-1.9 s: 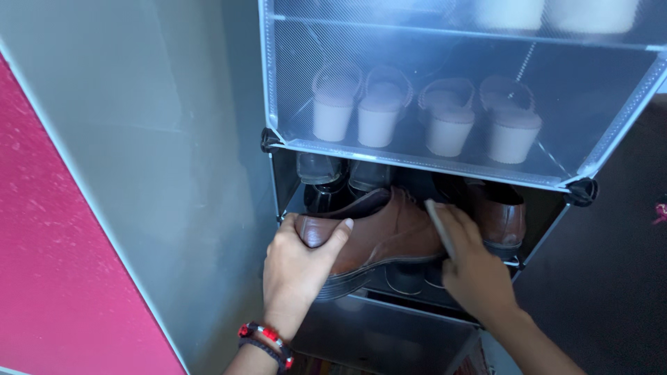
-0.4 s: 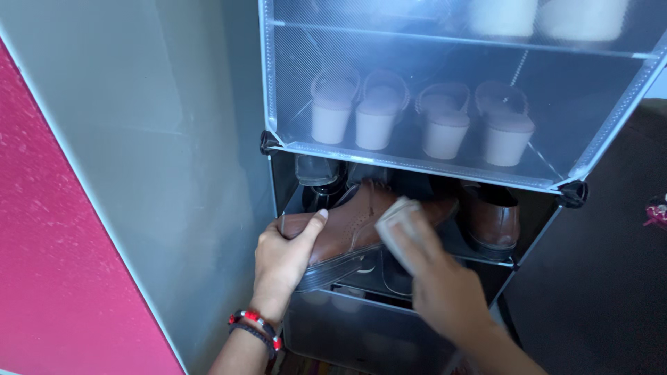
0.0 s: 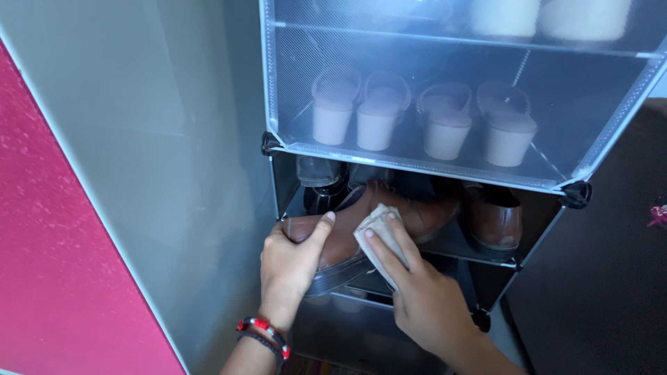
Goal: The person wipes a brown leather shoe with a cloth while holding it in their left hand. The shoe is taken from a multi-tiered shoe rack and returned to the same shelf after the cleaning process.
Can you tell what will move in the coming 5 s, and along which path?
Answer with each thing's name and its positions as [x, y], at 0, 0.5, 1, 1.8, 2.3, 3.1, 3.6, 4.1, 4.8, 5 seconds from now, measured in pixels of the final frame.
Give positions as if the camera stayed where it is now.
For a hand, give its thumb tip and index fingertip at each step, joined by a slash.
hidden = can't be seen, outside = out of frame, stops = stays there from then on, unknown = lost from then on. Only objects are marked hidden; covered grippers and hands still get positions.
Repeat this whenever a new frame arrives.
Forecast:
brown leather shoe: [363, 225] [370, 234] [375, 236] [364, 226] [361, 224] [362, 228] [371, 237] [375, 233] [377, 230] [371, 228]
folded off-white cloth: [377, 237] [414, 223] [429, 229] [366, 251] [372, 246] [393, 227] [425, 227] [418, 227] [350, 274] [388, 243]
left hand: [330, 217]/[304, 230] [341, 221]/[311, 230] [345, 221]/[313, 222] [316, 214]/[302, 226] [314, 213]/[297, 231] [324, 216]/[302, 227] [344, 225]/[315, 228] [340, 221]/[316, 231] [338, 220]/[316, 229] [334, 217]/[313, 227]
right hand: [409, 291]/[380, 231] [434, 264]/[415, 199] [437, 265]/[432, 201] [387, 296]/[362, 247] [393, 295]/[369, 238] [409, 281]/[381, 216] [431, 268]/[430, 200] [427, 271]/[420, 202] [390, 317]/[341, 283] [416, 295]/[379, 243]

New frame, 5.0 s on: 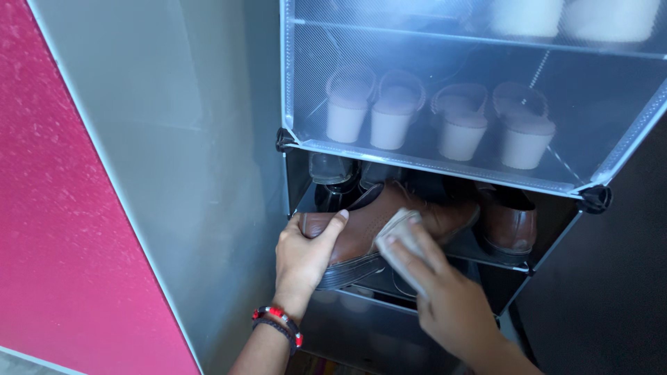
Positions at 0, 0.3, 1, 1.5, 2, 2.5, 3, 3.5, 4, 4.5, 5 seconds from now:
brown leather shoe: [381, 226] [381, 227] [388, 229] [389, 234] [404, 234] [397, 233] [396, 237] [398, 237] [394, 237] [400, 237] [402, 235]
folded off-white cloth: [398, 242] [399, 239] [381, 232] [428, 220] [375, 238] [337, 239] [387, 246] [361, 307] [420, 262] [422, 260] [381, 292]
left hand: [344, 214]/[323, 224] [343, 214]/[322, 225] [351, 216]/[329, 224] [363, 221]/[332, 224] [325, 206]/[329, 221] [295, 209]/[339, 221] [344, 214]/[344, 227] [342, 214]/[347, 231] [342, 209]/[345, 230] [391, 240]/[358, 234] [381, 229]/[353, 228]
right hand: [425, 294]/[389, 242] [427, 292]/[390, 237] [422, 292]/[383, 244] [431, 260]/[424, 194] [389, 303]/[365, 222] [376, 294]/[325, 245] [400, 308]/[383, 247] [389, 332]/[349, 315] [437, 303]/[415, 253] [427, 312]/[424, 241] [392, 349]/[378, 282]

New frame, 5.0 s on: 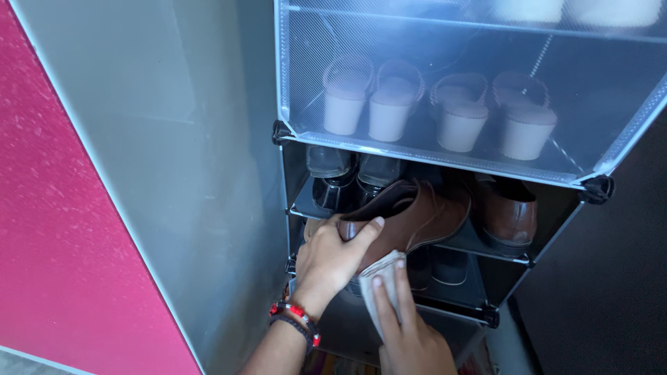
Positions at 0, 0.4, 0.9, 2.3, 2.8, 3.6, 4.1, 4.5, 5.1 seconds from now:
brown leather shoe: [402, 227] [403, 228] [402, 228] [396, 224] [397, 223] [396, 220] [384, 230] stops
folded off-white cloth: [380, 285] [350, 308] [390, 286] [359, 259] [349, 254] [332, 246] [380, 209] [382, 199] [433, 210]
left hand: [380, 222]/[352, 221] [379, 224]/[352, 222] [379, 226]/[354, 223] [332, 211]/[332, 226] [297, 206]/[331, 223] [271, 213]/[322, 212] [341, 212]/[338, 220] [344, 211]/[334, 219] [352, 211]/[334, 217]
right hand: [393, 342]/[378, 275] [366, 337]/[341, 308] [431, 315]/[389, 278] [392, 315]/[348, 261] [382, 310]/[331, 251] [368, 299]/[316, 237] [410, 261]/[380, 196] [412, 245]/[384, 177] [441, 242]/[437, 187]

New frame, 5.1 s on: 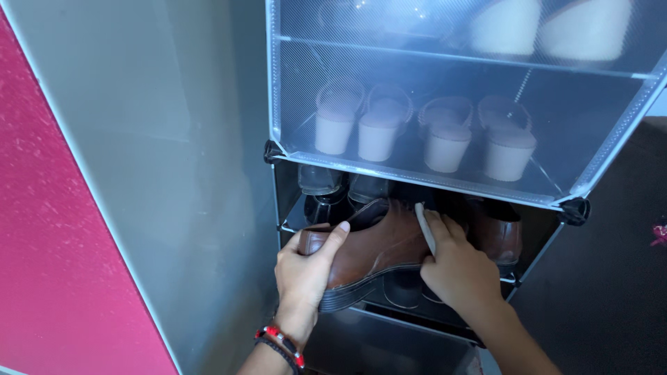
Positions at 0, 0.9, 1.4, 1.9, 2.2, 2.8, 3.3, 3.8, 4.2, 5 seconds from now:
brown leather shoe: [377, 246] [382, 245] [372, 240] [375, 240] [373, 240] [366, 239] [365, 240] [366, 240] stops
folded off-white cloth: [425, 227] [424, 232] [415, 224] [421, 222] [368, 241] [381, 238] [382, 236] [389, 237] [381, 243] [387, 236]
left hand: [346, 227]/[328, 232] [369, 240]/[327, 232] [338, 232]/[323, 243] [336, 224]/[324, 239] [333, 222]/[322, 237] [329, 223]/[319, 238] [332, 226]/[318, 242] stops
right hand: [433, 258]/[429, 204] [427, 266]/[431, 208] [426, 257]/[415, 193] [432, 252]/[419, 193] [389, 293]/[357, 229] [404, 290]/[375, 228] [405, 285]/[378, 226] [409, 277]/[385, 224] [401, 290]/[374, 236] [408, 284]/[378, 225]

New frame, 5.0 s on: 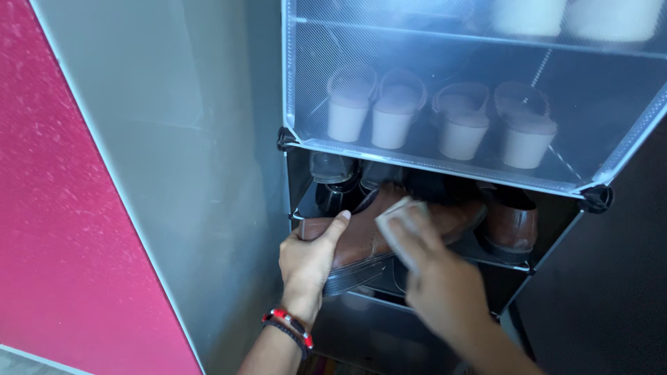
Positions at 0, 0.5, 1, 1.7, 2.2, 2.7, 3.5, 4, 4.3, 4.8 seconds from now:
brown leather shoe: [381, 229] [385, 229] [385, 225] [385, 233] [379, 231] [379, 227] [387, 243] [382, 233] [374, 222] [377, 227]
folded off-white cloth: [398, 226] [379, 239] [367, 257] [435, 225] [415, 227] [413, 226] [464, 232] [426, 219] [356, 250] [369, 246]
left hand: [345, 216]/[331, 229] [345, 214]/[329, 225] [338, 214]/[326, 227] [349, 218]/[330, 229] [343, 215]/[331, 226] [339, 216]/[327, 229] [345, 225]/[335, 227] [333, 221]/[319, 234] [325, 216]/[324, 232] [329, 218]/[316, 232]
right hand: [419, 274]/[389, 215] [407, 283]/[366, 237] [396, 295]/[354, 260] [448, 262]/[434, 198] [426, 271]/[415, 204] [423, 277]/[414, 208] [473, 264]/[464, 208] [438, 267]/[428, 197] [394, 303]/[343, 253] [404, 294]/[361, 248]

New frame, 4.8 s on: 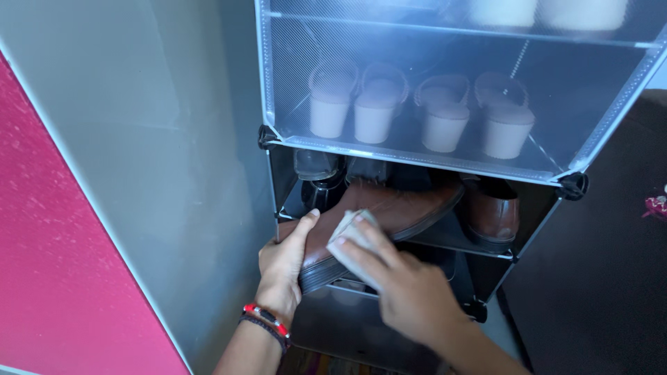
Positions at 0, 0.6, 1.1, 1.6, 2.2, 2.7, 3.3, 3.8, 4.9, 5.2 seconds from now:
folded off-white cloth: [354, 242] [359, 250] [373, 249] [381, 245] [402, 233] [424, 217] [415, 219] [404, 226] [476, 224] [471, 220]
left hand: [314, 214]/[303, 229] [324, 212]/[313, 227] [321, 211]/[312, 226] [316, 211]/[307, 234] [317, 213]/[306, 237] [316, 214]/[308, 235] [317, 211]/[305, 235] [327, 221]/[315, 227] [315, 220]/[311, 228] [313, 219]/[312, 229]
right hand: [390, 288]/[346, 244] [388, 300]/[354, 247] [392, 301]/[366, 240] [396, 292]/[375, 238] [415, 280]/[391, 224] [436, 265]/[419, 204] [430, 265]/[405, 203] [423, 273]/[403, 218] [482, 269]/[478, 204] [483, 268]/[473, 206]

